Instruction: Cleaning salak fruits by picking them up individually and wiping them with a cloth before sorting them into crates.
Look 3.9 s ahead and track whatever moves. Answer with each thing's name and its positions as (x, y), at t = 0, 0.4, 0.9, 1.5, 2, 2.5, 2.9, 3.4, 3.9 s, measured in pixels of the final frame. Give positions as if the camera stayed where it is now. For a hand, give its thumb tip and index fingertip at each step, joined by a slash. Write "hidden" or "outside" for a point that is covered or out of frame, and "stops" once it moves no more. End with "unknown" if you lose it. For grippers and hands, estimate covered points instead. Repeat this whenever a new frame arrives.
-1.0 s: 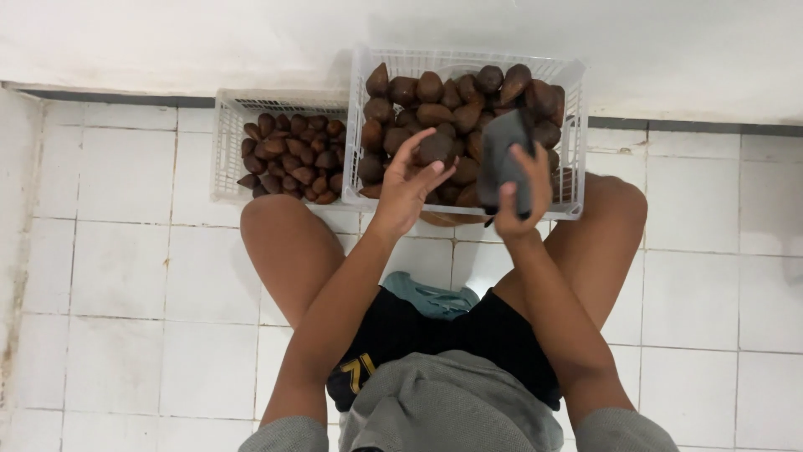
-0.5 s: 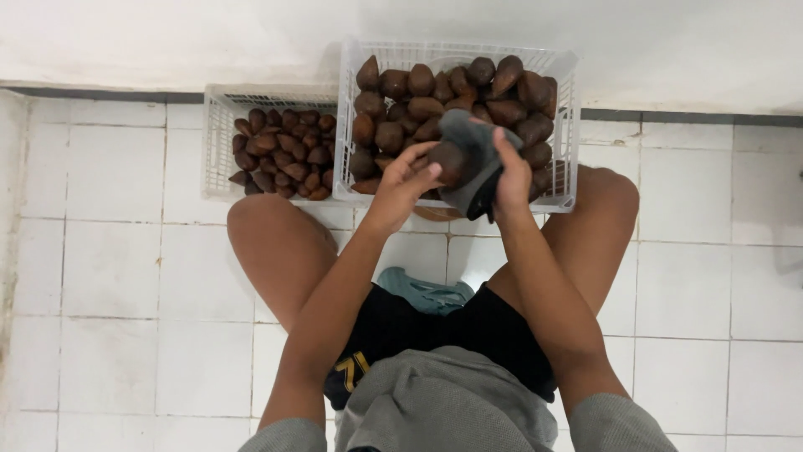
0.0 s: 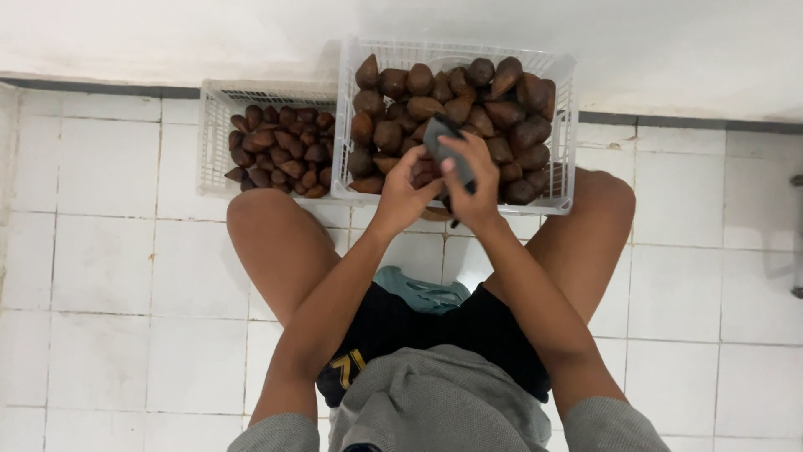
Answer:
brown salak fruit: (430, 169) (432, 150) (428, 155) (447, 169) (440, 171) (420, 164) (365, 137) (254, 144) hidden
gray cloth with black trim: (448, 153) (493, 158) (491, 162) (481, 153) (460, 156) (444, 160) (373, 158) (256, 169) (302, 164)
left hand: (447, 179)/(441, 148) (429, 156)/(428, 137) (419, 161)/(427, 129) (449, 185)/(444, 147) (442, 186)/(437, 151) (424, 162)/(417, 157) (260, 123)/(274, 88) (145, 99)/(146, 87) (150, 106)/(143, 93)
right hand: (449, 160)/(442, 139) (505, 167)/(503, 138) (508, 148)/(506, 124) (499, 140)/(484, 124) (470, 153)/(457, 135) (413, 182)/(440, 132) (376, 148)/(380, 102) (255, 130)/(246, 143) (309, 133)/(305, 148)

